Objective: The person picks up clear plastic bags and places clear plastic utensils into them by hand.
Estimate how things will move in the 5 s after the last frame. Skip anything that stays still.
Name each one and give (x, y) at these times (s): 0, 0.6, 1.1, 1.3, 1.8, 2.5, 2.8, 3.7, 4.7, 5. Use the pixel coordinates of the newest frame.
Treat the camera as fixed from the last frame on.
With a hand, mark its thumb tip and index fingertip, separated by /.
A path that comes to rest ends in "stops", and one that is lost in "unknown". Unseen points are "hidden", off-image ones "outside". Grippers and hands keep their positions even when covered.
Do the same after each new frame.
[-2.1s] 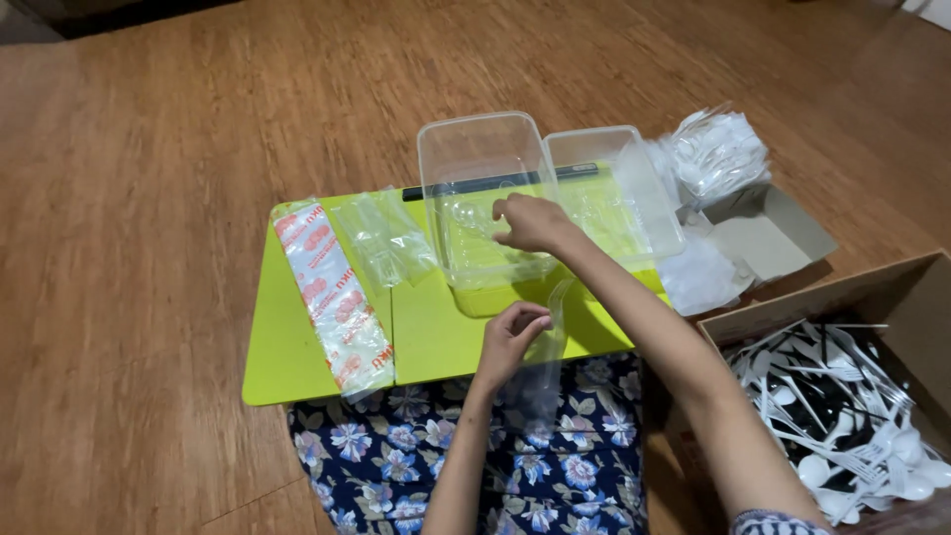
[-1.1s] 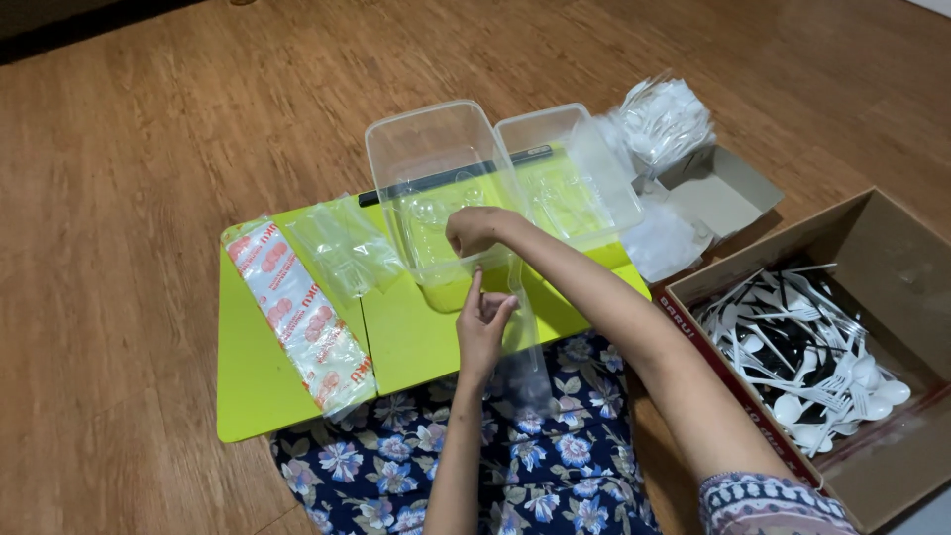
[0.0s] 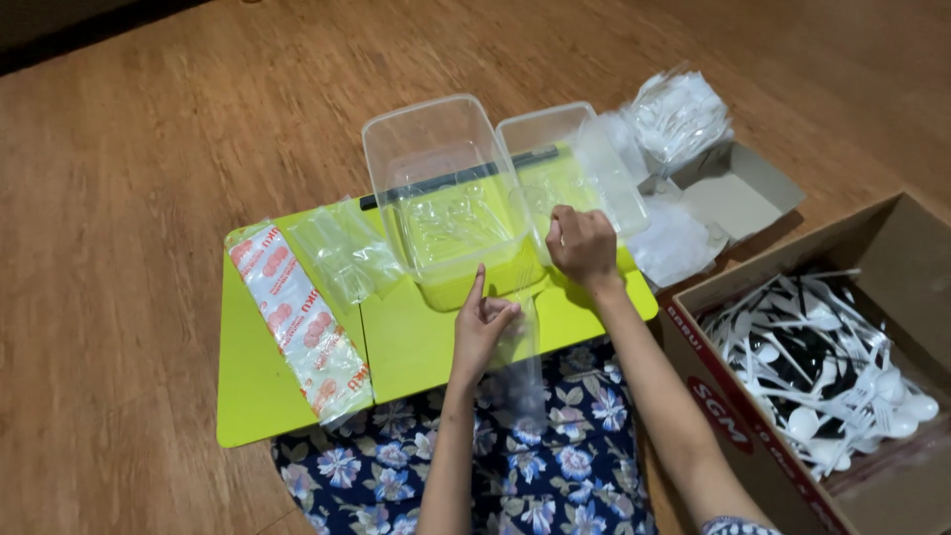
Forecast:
clear plastic spoon: (562, 238) (593, 228) (561, 272) (559, 271) (540, 279) (534, 288) (539, 303) (518, 334) (525, 331) (521, 344)
small clear plastic container: (571, 177) (557, 158) stops
left hand: (518, 309)/(480, 267) (528, 309)/(522, 288) (529, 313)/(523, 299) (525, 309)/(519, 303) (531, 313)/(520, 298) (529, 320)/(522, 301) (534, 325)/(528, 306) (524, 310)/(508, 284) stops
right hand: (552, 224)/(555, 220) (574, 241)/(570, 237) (550, 270)/(549, 266) (560, 266)/(556, 262) (527, 286)/(524, 285) (514, 301)/(546, 234) (552, 262)/(557, 238) (518, 288)/(512, 284) (545, 266)/(549, 261) (528, 280)/(534, 280)

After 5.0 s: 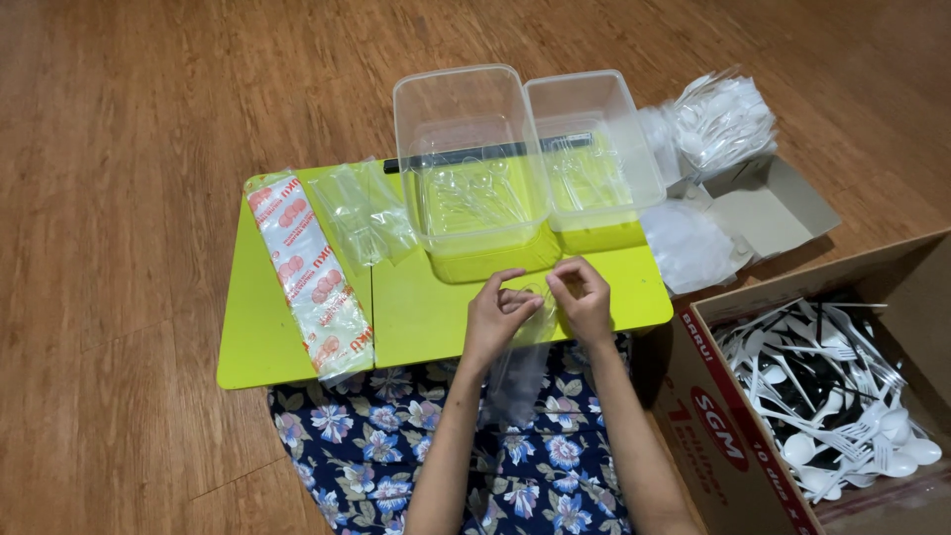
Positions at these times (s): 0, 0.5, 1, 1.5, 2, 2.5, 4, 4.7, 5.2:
clear plastic bag: (522, 366) (526, 377) (536, 377) (473, 379) (439, 351) (453, 355) (361, 220) stops
clear plastic spoon: (529, 339) (528, 356) (534, 359) (472, 372) (432, 350) (445, 349) hidden hidden hidden
left hand: (541, 304)/(524, 270) (540, 305)/(527, 272) (538, 309)/(529, 274) (481, 332)/(479, 329) (419, 311)/(416, 306) (425, 316)/(427, 305) (390, 266)/(388, 249) (341, 276)/(317, 253) (353, 279)/(324, 257)
right hand: (546, 274)/(551, 275) (536, 283)/(534, 286) (531, 285)/(530, 283) (534, 276)/(530, 279) (420, 361)/(414, 317) (434, 343)/(430, 317) (430, 347)/(424, 333) (342, 370)/(329, 368) (343, 371)/(335, 376)

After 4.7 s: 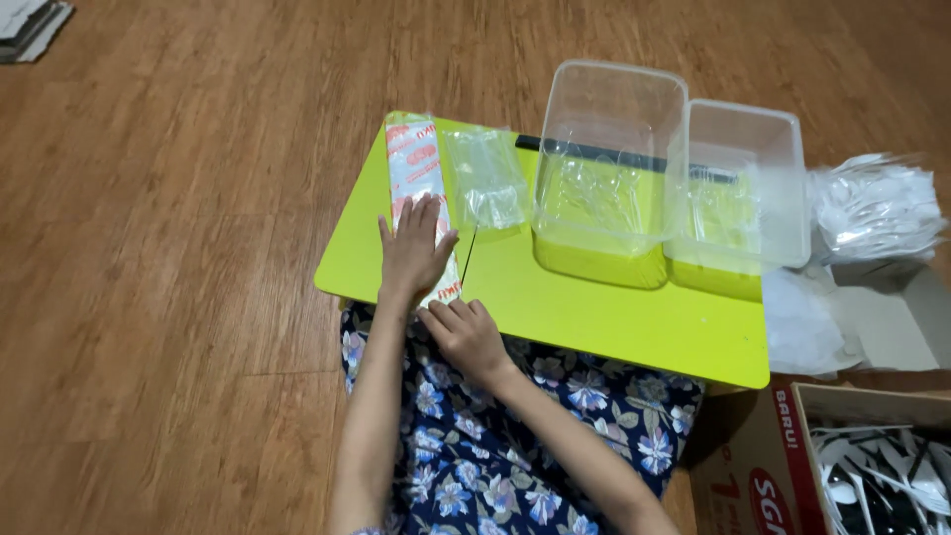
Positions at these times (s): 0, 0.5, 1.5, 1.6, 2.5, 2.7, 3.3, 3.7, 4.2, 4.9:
clear plastic bag: hidden hidden (628, 363) (645, 353) (619, 358) (623, 359) (612, 353) (607, 353) (618, 356) (614, 357)
clear plastic fork: hidden hidden hidden hidden hidden hidden (713, 209) (804, 217) (734, 295) (733, 307)
left hand: (458, 230)/(440, 202) (468, 237)/(445, 207) (437, 200)/(407, 171) (439, 206)/(414, 171) (637, 317)/(642, 313) (637, 309)/(639, 303) (626, 303)/(639, 287) (630, 300)/(632, 290) (640, 308)/(648, 290) (643, 316)/(649, 308)
right hand: (431, 317)/(419, 311) (433, 319)/(423, 320) (662, 296)/(671, 293) (656, 291)/(656, 286) (719, 200)/(731, 181) (695, 217)/(710, 201) (723, 221)/(717, 204) (787, 218)/(891, 220) (682, 298)/(693, 301) (709, 299)/(702, 302)

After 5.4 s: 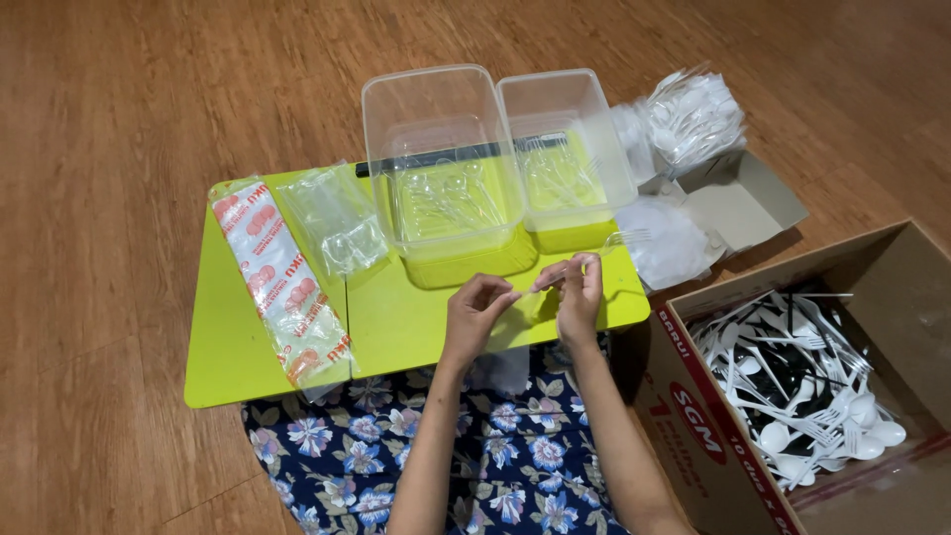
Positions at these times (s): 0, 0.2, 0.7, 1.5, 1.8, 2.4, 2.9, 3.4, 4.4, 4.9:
clear plastic bag: (504, 345) (503, 347) (498, 349) (502, 345) (503, 344) (497, 346) (501, 352) (499, 351) (501, 358) (516, 365)
clear plastic fork: (594, 256) (576, 259) (522, 289) (509, 319) (508, 316) (502, 313) (506, 323) (506, 323) (508, 338) (512, 357)
clear plastic spoon: hidden hidden hidden hidden (474, 190) (510, 214) (555, 264) (550, 265) (525, 298) (512, 339)
left hand: (518, 294)/(512, 285) (521, 296)/(512, 285) (512, 293)/(500, 267) (507, 285)/(498, 265) (508, 284)/(502, 267) (504, 284)/(499, 271) (515, 291)/(508, 278) (514, 293)/(507, 277) (522, 313)/(511, 264) (516, 297)/(500, 258)
right hand: (583, 257)/(572, 262) (551, 259)/(551, 270) (532, 272)/(533, 248) (467, 185)/(455, 167) (465, 184)/(467, 162) (501, 198)/(508, 198) (565, 249)/(568, 248) (550, 256)/(555, 253) (533, 270)/(560, 237) (509, 287)/(506, 286)

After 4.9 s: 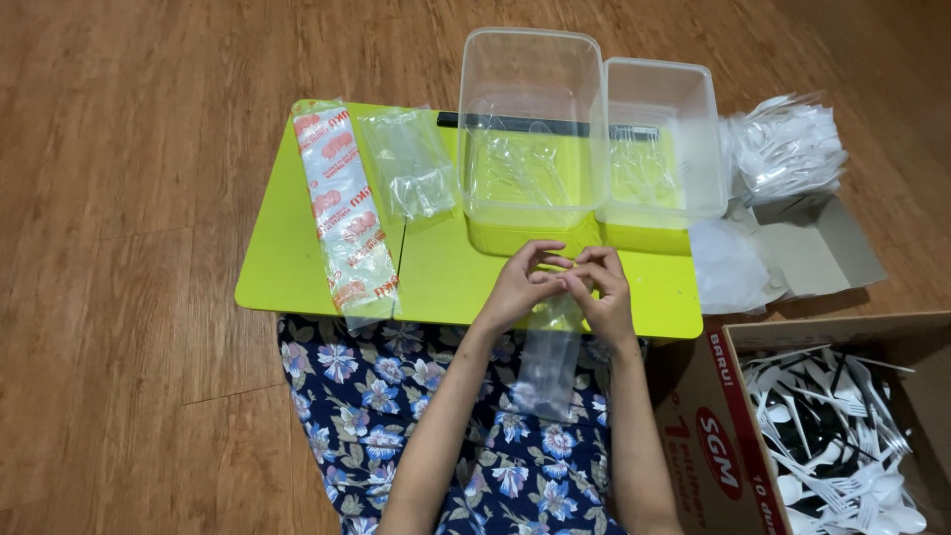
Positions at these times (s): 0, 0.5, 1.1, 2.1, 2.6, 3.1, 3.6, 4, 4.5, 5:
clear plastic bag: (550, 354) (548, 299) (563, 295) (384, 130) (408, 165) stops
clear plastic fork: (550, 345) (548, 299) (562, 296) (393, 148) hidden hidden hidden hidden hidden hidden
clear plastic spoon: (554, 327) (541, 290) (556, 286) (397, 155) hidden hidden hidden hidden hidden hidden
clear plastic bag: hidden hidden hidden hidden hidden hidden hidden (374, 307) (475, 380) (530, 306)
left hand: (568, 286)/(561, 244) (510, 240)/(500, 234) (548, 255)/(536, 232) (331, 69)/(333, 35) (405, 220)/(402, 188) (379, 217)/(340, 185) (382, 218)/(338, 186) (385, 220)/(343, 192) (388, 222)/(342, 193) (481, 275)/(473, 241)
right hand: (566, 274)/(562, 273) (542, 308)/(560, 232) (550, 303)/(558, 241) (549, 321)/(534, 283) (538, 318)/(529, 292) (413, 326)/(408, 311) (387, 319)/(384, 313) (387, 328)/(386, 329) (497, 352)/(490, 354) (583, 273)/(583, 263)

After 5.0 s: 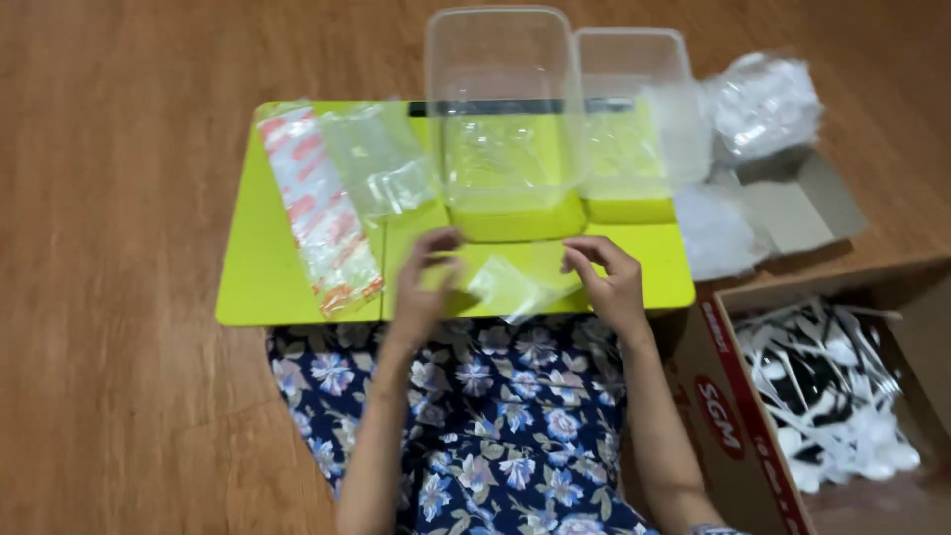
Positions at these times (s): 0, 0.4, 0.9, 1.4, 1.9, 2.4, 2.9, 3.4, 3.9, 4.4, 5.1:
clear plastic bag: (517, 290) (589, 280) (580, 289) (578, 285) (571, 286) (570, 292) (569, 297) (572, 306) stops
clear plastic fork: hidden hidden hidden (766, 81) (650, 230) (643, 234) (646, 241) (631, 261) (591, 276) (572, 284) (580, 284)
clear plastic spoon: hidden hidden hidden hidden hidden hidden hidden hidden hidden (518, 139) (626, 176)
left hand: (465, 265)/(452, 230) (568, 231)/(568, 211) (576, 244)/(579, 237) (579, 247)/(566, 216) (584, 258)/(568, 221) (584, 262)/(581, 252) (596, 272)/(581, 265) (597, 268)/(591, 259) (585, 257)/(582, 248) (578, 252)/(580, 227) (589, 256)/(584, 241)
right hand: (567, 251)/(566, 241) (613, 215)/(609, 198) (672, 141)/(668, 136) (802, 91)/(802, 80) (722, 222)/(727, 218) (715, 223)/(716, 217) (721, 223)/(724, 217) (691, 225)/(689, 216) (618, 245)/(622, 230) (542, 141)/(522, 128) (632, 182)/(627, 176)

